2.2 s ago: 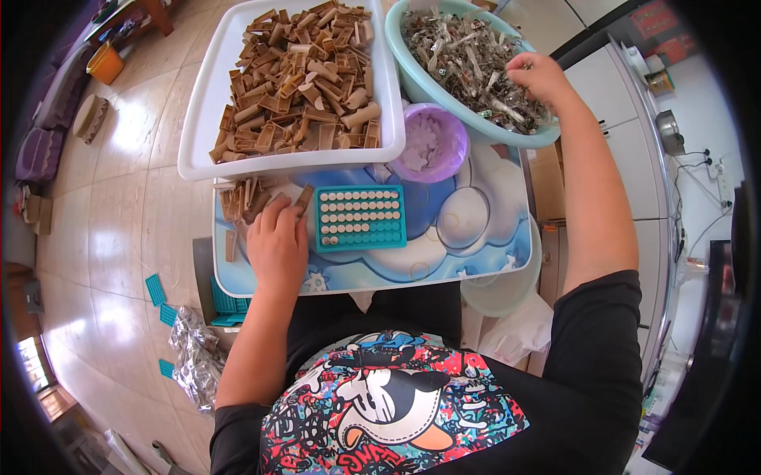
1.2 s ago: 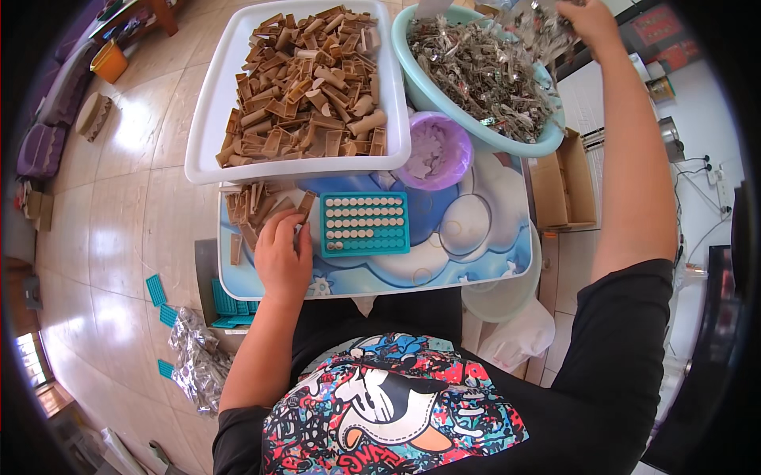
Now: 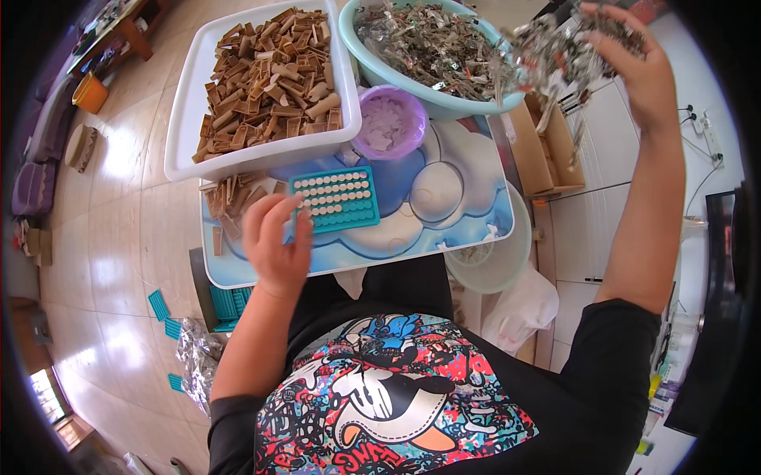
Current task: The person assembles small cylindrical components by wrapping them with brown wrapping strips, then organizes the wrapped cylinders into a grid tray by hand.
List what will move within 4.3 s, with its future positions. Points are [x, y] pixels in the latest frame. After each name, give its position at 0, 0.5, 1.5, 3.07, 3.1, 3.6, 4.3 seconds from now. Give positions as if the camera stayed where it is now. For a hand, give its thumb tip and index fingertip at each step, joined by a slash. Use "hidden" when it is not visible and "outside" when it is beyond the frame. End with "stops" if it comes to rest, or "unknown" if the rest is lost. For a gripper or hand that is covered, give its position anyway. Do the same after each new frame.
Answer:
tangled bunch of wired light modules: [561, 57] [480, 144] [469, 157] [464, 174] [464, 174] [460, 169] [446, 177]
small circuit module with wire: hidden hidden hidden hidden hidden [503, 138] [482, 139]
left hand: [299, 212]/[294, 196] [479, 137]/[457, 123] [486, 124]/[479, 107] [449, 152]/[479, 100] [450, 153]/[481, 101] [449, 142]/[456, 115] [418, 193]/[425, 175]
right hand: [596, 33]/[594, 6] [494, 151]/[495, 127] [468, 181]/[475, 147] [466, 156]/[475, 129] [465, 156]/[471, 131] [509, 136]/[506, 127] [501, 137]/[499, 131]

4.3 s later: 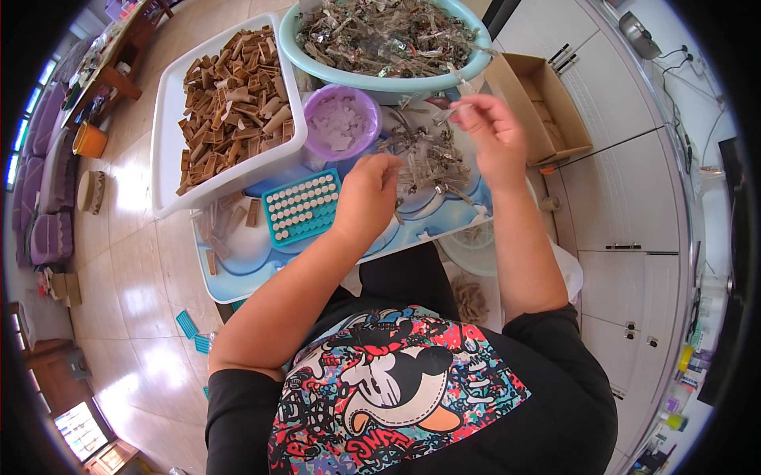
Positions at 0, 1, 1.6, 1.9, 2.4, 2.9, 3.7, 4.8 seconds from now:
small circuit module with wire: [445, 116] [409, 177] [310, 254] [312, 272] [311, 270] [321, 269] [309, 271] [300, 269]
brown plastic half shell: [253, 213] [253, 213] [253, 213] [253, 213] [253, 213] [253, 213] [282, 265] [302, 276]
left hand: [393, 184]/[398, 165] [371, 194]/[393, 176] [309, 266]/[320, 259] [308, 280]/[326, 284] [306, 275]/[316, 277] [212, 263]/[211, 260] [271, 269]/[273, 258] [290, 268]/[304, 251]
right hand: [464, 110]/[463, 104] [423, 174]/[425, 163] [337, 286]/[332, 267] [321, 265]/[313, 257] [321, 264]/[321, 260] [327, 261]/[328, 259] [314, 260]/[313, 258] [311, 263]/[311, 259]

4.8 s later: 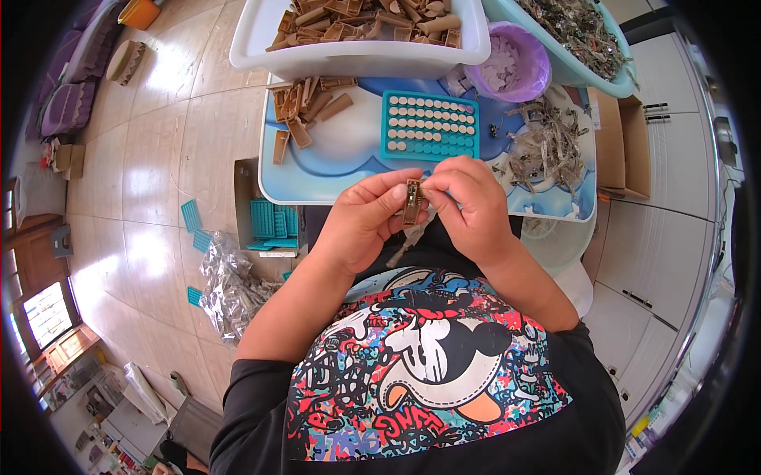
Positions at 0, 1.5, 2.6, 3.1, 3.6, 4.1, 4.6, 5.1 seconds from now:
small circuit module with wire: [413, 192] [393, 177] [399, 174] [400, 173] [400, 172] [399, 170] [405, 177] [404, 176]
brown plastic half shell: [411, 202] [395, 183] [398, 181] [399, 182] stops
silver button battery: [436, 137] [436, 137] [436, 137] [439, 137] [399, 174] [399, 167] hidden hidden
silver button battery: [428, 137] [428, 137] [428, 137] [428, 137] [428, 137] [428, 137] [428, 137] [420, 153]
left hand: [401, 187]/[418, 173] [385, 172]/[392, 161] [389, 168]/[398, 161] unknown
right hand: [431, 190]/[436, 186] [406, 217]/[406, 206] [443, 148]/[451, 146] [446, 142]/[449, 134] [409, 181]/[415, 173] [406, 174]/[412, 167] [422, 169]/[426, 160] [429, 153]/[435, 148]

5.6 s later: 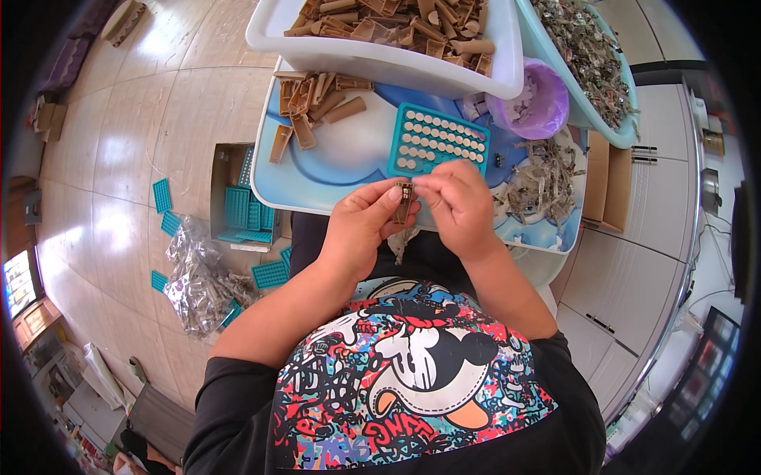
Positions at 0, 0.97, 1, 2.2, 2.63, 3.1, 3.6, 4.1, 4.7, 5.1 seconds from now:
small circuit module with wire: [405, 194] [395, 192] [393, 190] [399, 211] [419, 213] hidden hidden hidden hidden hidden
brown plastic half shell: [403, 203] [397, 205] [394, 205] [396, 221] [415, 221] [416, 224] [424, 218] [434, 224] [441, 214] [435, 212]
brown plastic half shell: [303, 132] [303, 132] [303, 132] [482, 214] [484, 204] [427, 226] [431, 219] [439, 229] [447, 216] [442, 213]
left hand: [395, 188]/[405, 184] [393, 190]/[401, 184] [390, 190]/[399, 184] [396, 201]/[406, 194] [413, 198]/[422, 191] [400, 191]/[430, 191] [434, 223]/[435, 189] [441, 239]/[433, 195] [438, 222]/[446, 190] [431, 208]/[439, 193]
right hand: [417, 192]/[422, 185] [415, 204]/[413, 195] [414, 205]/[412, 196] [496, 197]/[492, 189] [480, 220]/[493, 182] [425, 251]/[441, 191] [425, 247]/[446, 191] [450, 233]/[452, 202] [486, 176]/[487, 160] [508, 91]/[511, 87]

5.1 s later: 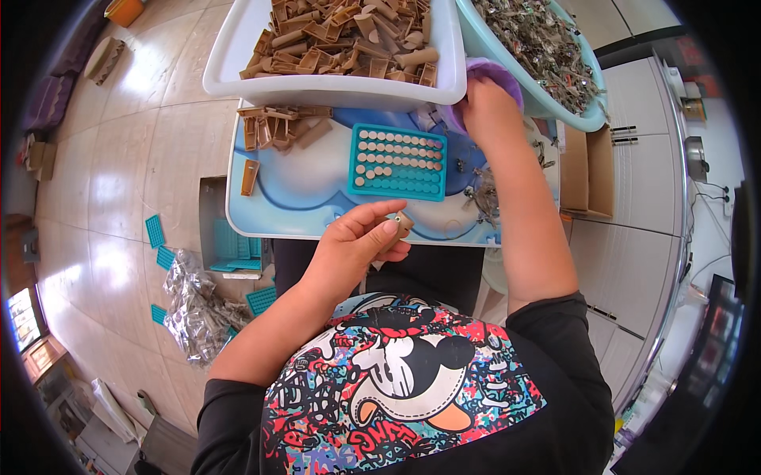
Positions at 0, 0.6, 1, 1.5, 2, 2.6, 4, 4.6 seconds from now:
brown plastic half shell: [397, 224] [389, 236] [391, 238] [384, 237] [386, 240] [391, 242] hidden hidden
brown plastic half shell: [401, 226] [393, 237] [394, 240] [387, 238] [390, 241] [394, 243] hidden hidden
small clear plastic tab: hidden [485, 104] [490, 107] [397, 226] [400, 232] [406, 233] hidden hidden
left hand: [391, 222]/[401, 206] [387, 219]/[398, 212] [387, 220]/[398, 213] [378, 217]/[395, 216] [385, 220]/[396, 216] [390, 221]/[404, 220] [237, 122]/[232, 129] [226, 124]/[223, 121]
right hand: [462, 95]/[465, 90] [494, 112]/[495, 108] [496, 120]/[493, 113] [415, 234]/[412, 224] [413, 238]/[414, 229] [416, 239]/[420, 231] [560, 246]/[560, 245] [566, 228]/[569, 224]

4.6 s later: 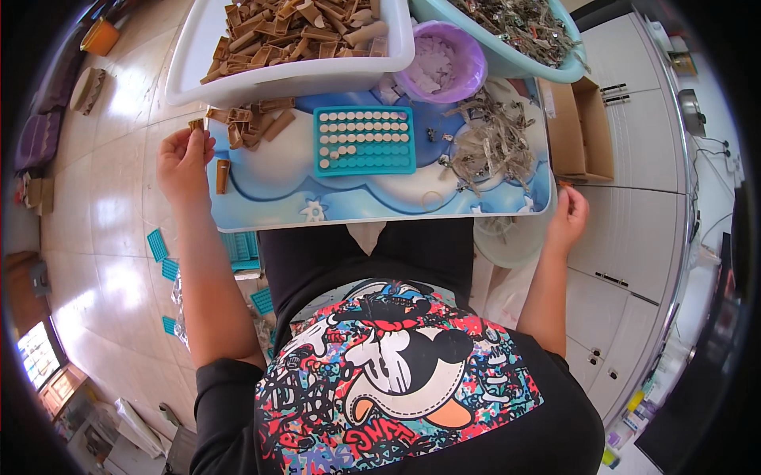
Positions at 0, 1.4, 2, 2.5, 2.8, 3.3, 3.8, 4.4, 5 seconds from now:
brown plastic half shell: [196, 127] [341, 197] [367, 210] [371, 226] [370, 227] [363, 238] [357, 225] [361, 221] [355, 225]
small circuit module with wire: hidden [522, 116] [460, 177] [396, 203] [394, 207] [390, 221] [387, 209] [361, 212] [355, 212]
left hand: [199, 130]/[197, 127] [328, 187]/[352, 176] [358, 210]/[374, 192] [361, 223]/[383, 215] [361, 221]/[383, 216] [355, 225]/[382, 225] [345, 209]/[371, 200] [347, 213]/[366, 192] [345, 208]/[360, 199]
right hand: [562, 192]/[564, 188] [528, 104]/[527, 93] [456, 186]/[458, 167] [397, 217]/[400, 198] [396, 217]/[400, 205] [401, 226]/[398, 209] [400, 203]/[408, 197] [376, 210]/[384, 207] [367, 211]/[372, 206]

